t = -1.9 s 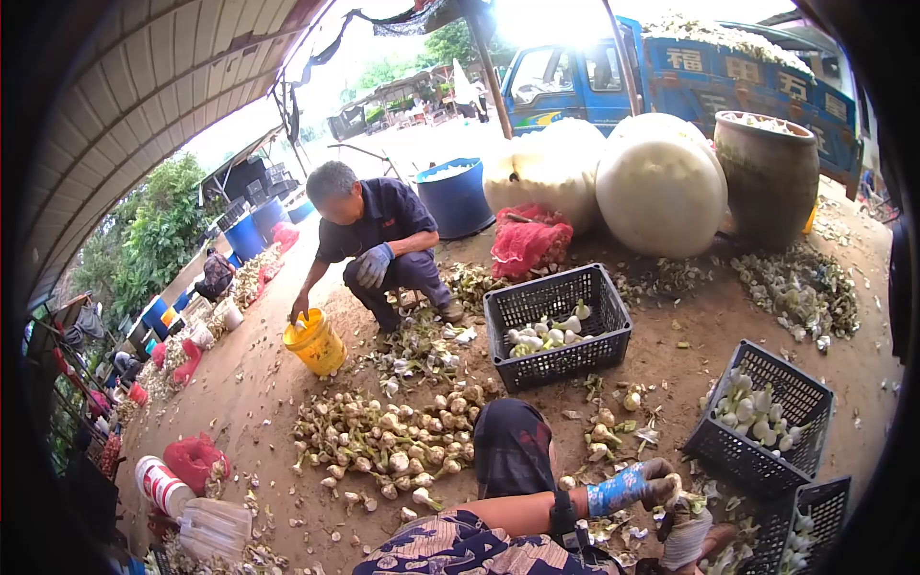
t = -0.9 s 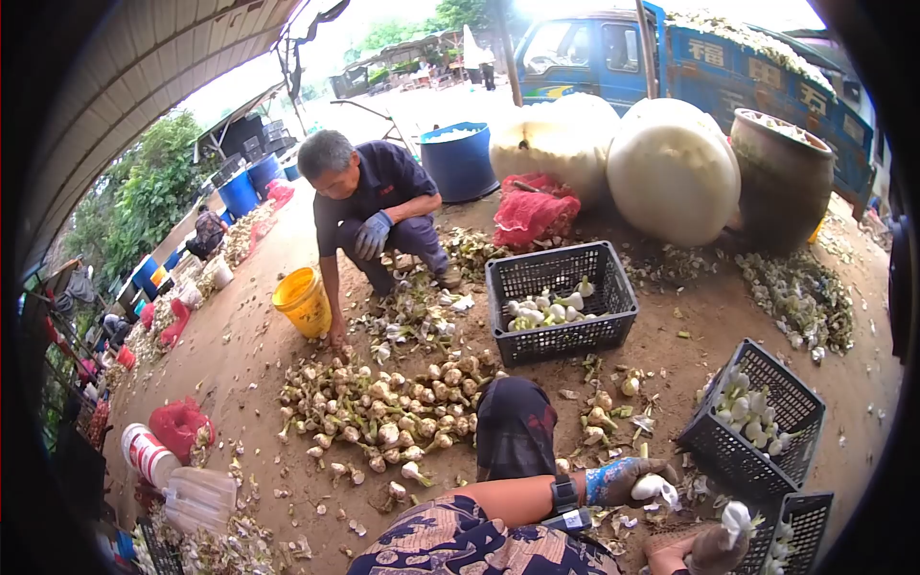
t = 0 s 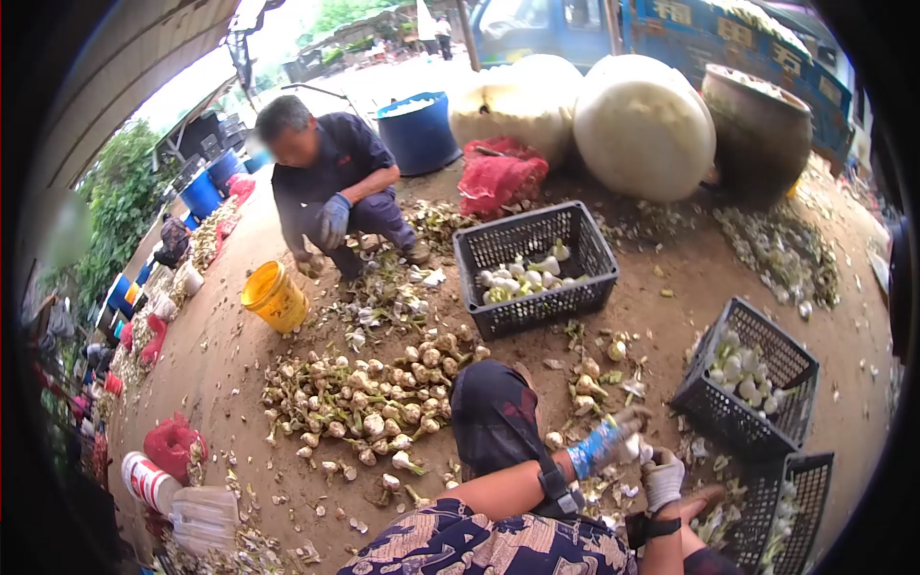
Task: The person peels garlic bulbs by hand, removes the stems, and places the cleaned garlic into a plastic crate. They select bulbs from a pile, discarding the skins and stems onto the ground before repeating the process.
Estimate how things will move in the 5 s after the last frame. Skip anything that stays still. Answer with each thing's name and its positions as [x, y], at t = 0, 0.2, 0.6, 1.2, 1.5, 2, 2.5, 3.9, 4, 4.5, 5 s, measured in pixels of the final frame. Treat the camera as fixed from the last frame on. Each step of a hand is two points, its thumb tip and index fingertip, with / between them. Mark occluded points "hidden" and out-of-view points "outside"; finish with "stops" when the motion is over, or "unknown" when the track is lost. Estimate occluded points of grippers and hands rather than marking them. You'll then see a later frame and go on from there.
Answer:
garlic bulb: [632, 447] [622, 422] [632, 439] [632, 448] [633, 457] [619, 447] [625, 441] hidden hidden hidden hidden
garlic bulb with thick green stem: hidden hidden hidden hidden hidden hidden hidden [580, 440] [599, 438] [655, 450] [670, 452]
left hand: [638, 422]/[647, 418] [623, 394]/[625, 390] [638, 413]/[645, 399] [649, 433]/[651, 408] [648, 449]/[657, 424] [631, 402]/[651, 400] [636, 403]/[662, 410] [584, 453]/[579, 435] [602, 450]/[600, 429] [634, 471]/[670, 437] [672, 429]/[684, 443]
right hand: [646, 463]/[647, 456] [645, 466]/[660, 455] [632, 447]/[644, 445] [632, 456]/[634, 453] [628, 464]/[629, 463] [627, 474]/[628, 475] [638, 457]/[648, 435] [679, 478]/[681, 470] [676, 470]/[674, 465] [663, 455]/[653, 456] [690, 464]/[681, 460]

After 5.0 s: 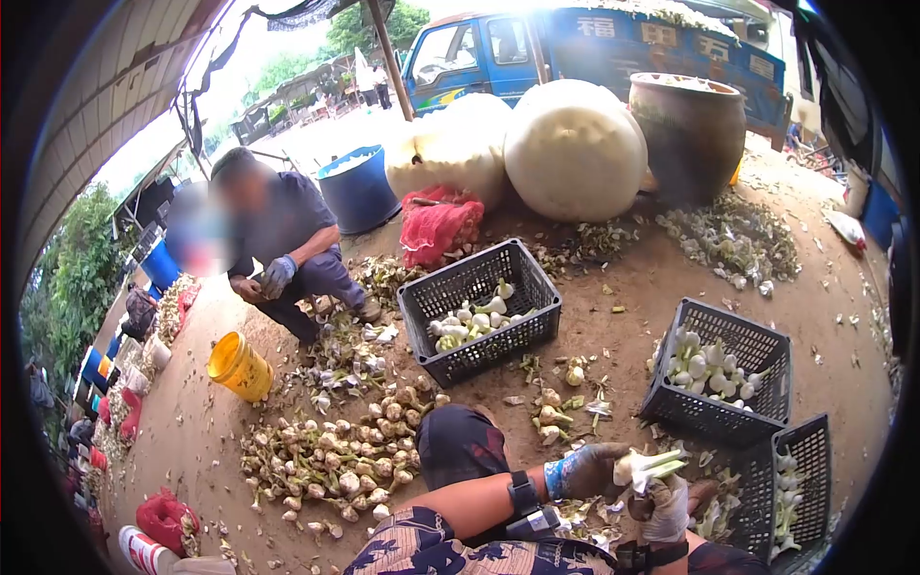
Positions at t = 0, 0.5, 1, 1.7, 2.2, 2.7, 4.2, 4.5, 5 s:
garlic bulb with thick green stem: [630, 469] [622, 463] [596, 455] [577, 440] [729, 469] hidden hidden hidden hidden
small garlic bulb with green stem: [575, 375] [575, 375] [575, 375] [575, 375] [575, 375] [574, 369] [641, 479] [633, 476] [626, 473]
left hand: [627, 447]/[644, 457] [617, 454]/[624, 442] [588, 429]/[610, 437] [573, 414]/[602, 398] [632, 476]/[637, 456] [582, 367]/[563, 349] [652, 493]/[661, 462] [642, 487]/[651, 452] [641, 453]/[648, 460]
right hand: [652, 477]/[644, 474] [626, 475]/[621, 470] [663, 504]/[668, 481] [645, 525]/[638, 513] [725, 474]/[739, 450] [662, 486]/[664, 467] [665, 486]/[655, 481] [657, 467]/[644, 470] [648, 475]/[638, 475]

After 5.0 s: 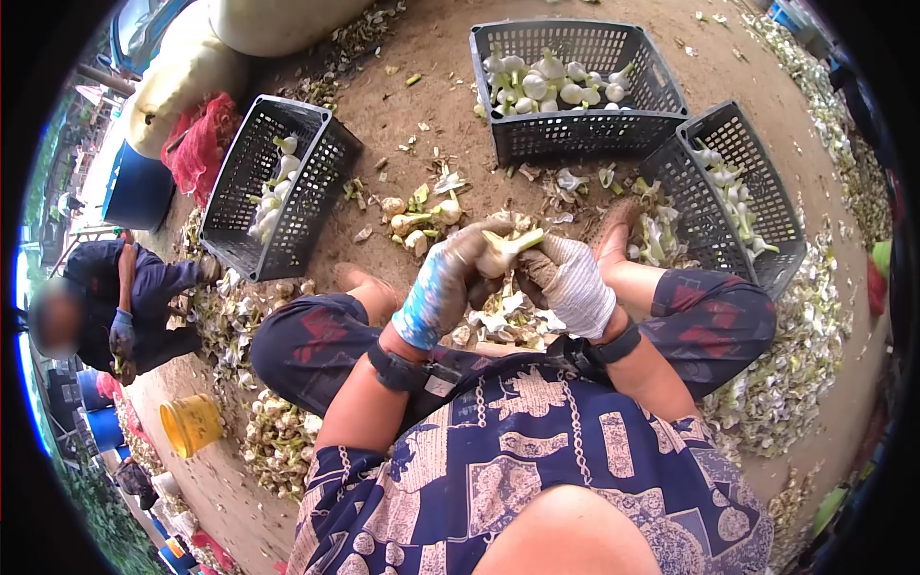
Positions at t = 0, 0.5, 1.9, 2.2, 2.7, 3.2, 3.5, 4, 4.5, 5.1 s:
small garlic bulb with green stem: [496, 254] [502, 260] [504, 261] [503, 265] [494, 254] [460, 260] [492, 267] [790, 180] hidden hidden
left hand: [480, 230]/[509, 226] [508, 285]/[505, 228] [512, 277]/[509, 231] [508, 276]/[507, 228] [505, 254]/[494, 226] [447, 223]/[485, 229] [489, 234]/[500, 214] [554, 306]/[545, 245] [469, 300]/[454, 272] [447, 242]/[414, 207]
right hand: [518, 250]/[509, 253] [523, 245]/[519, 260] [529, 250]/[513, 256] [526, 255]/[512, 266] [523, 262]/[513, 265] [598, 229]/[577, 235] [504, 285]/[508, 235] [660, 226]/[684, 175] [453, 274]/[442, 239] [452, 219]/[441, 196]

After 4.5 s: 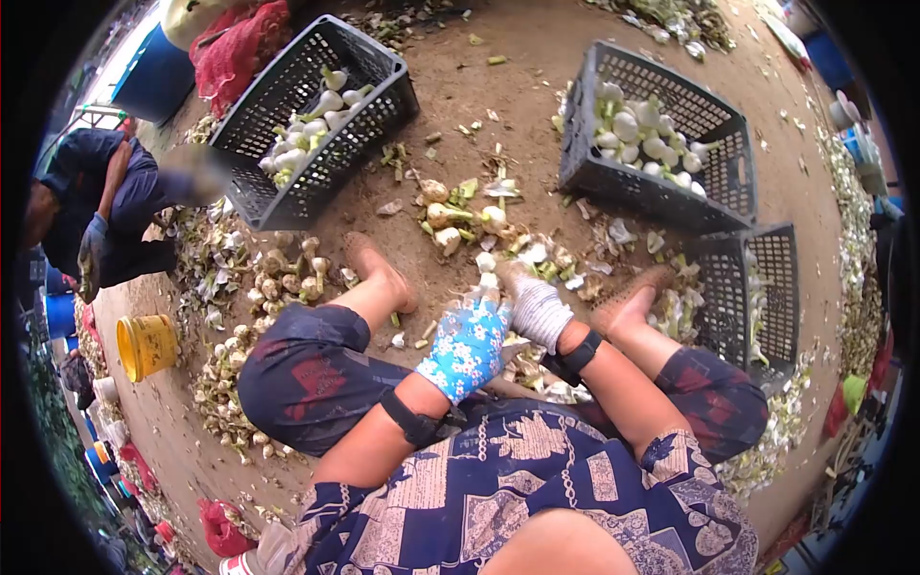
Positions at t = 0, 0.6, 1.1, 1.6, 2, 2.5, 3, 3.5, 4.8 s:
large garlic bulb: [489, 282] [506, 276] [621, 314] [611, 319] [594, 328] [598, 305] [559, 307] [537, 322] [480, 288]
left hand: [511, 347]/[504, 312] [515, 284]/[487, 228] [628, 387]/[640, 311] [606, 406]/[627, 324] [588, 408]/[605, 333] [604, 363]/[608, 310] [550, 283]/[580, 289] [543, 306]/[568, 296] [463, 259]/[519, 250]
right hand: [494, 305]/[494, 263] [527, 259]/[522, 227] [655, 358]/[635, 330] [628, 372]/[614, 344] [612, 380]/[598, 360] [628, 371]/[619, 356] [550, 377]/[546, 378] [552, 384]/[577, 323] [590, 367]/[613, 325]

